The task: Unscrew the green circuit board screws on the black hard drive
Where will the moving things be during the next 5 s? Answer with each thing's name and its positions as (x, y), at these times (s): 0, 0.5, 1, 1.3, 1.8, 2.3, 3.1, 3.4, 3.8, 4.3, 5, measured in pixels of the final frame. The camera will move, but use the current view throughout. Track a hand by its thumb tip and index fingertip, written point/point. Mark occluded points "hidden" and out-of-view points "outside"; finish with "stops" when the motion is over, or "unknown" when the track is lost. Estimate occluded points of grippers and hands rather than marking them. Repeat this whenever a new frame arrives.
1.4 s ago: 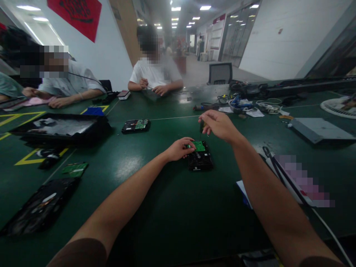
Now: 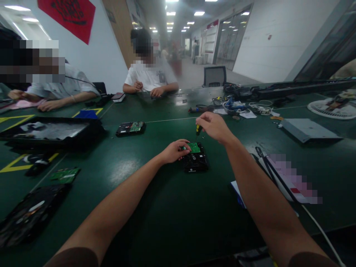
right hand: (196, 118)/(198, 123) (195, 119)/(197, 122) (193, 120)/(195, 123) (193, 119)/(193, 122) (193, 122)/(196, 117) (194, 123)/(194, 116) (196, 121)/(196, 117) (196, 121)/(197, 116) stops

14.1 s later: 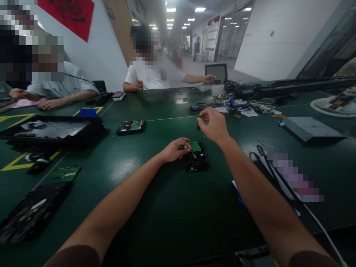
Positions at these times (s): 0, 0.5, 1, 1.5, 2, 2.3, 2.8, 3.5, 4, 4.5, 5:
right hand: (199, 119)/(200, 115) (198, 119)/(200, 115) (197, 121)/(200, 115) (197, 119)/(199, 115) (197, 118)/(199, 115) (197, 119)/(199, 115) (195, 119)/(201, 118) (196, 113)/(195, 120) (197, 114)/(198, 121) (197, 114)/(198, 120) (201, 112)/(195, 121)

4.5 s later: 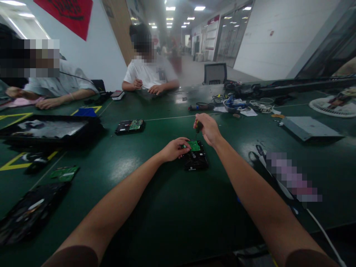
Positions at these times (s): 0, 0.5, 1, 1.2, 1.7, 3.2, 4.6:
right hand: (196, 114)/(197, 120) (200, 111)/(194, 121) (196, 112)/(192, 124) (195, 113)/(189, 125) (193, 115)/(193, 124) (181, 130)/(186, 131) (202, 113)/(197, 122)

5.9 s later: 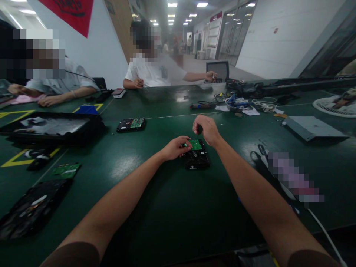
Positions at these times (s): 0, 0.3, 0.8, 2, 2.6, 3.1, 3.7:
right hand: (195, 119)/(197, 126) (195, 121)/(197, 128) (196, 116)/(194, 123) (194, 116)/(194, 122) (198, 113)/(192, 120) (197, 115)/(194, 122) (201, 110)/(192, 122)

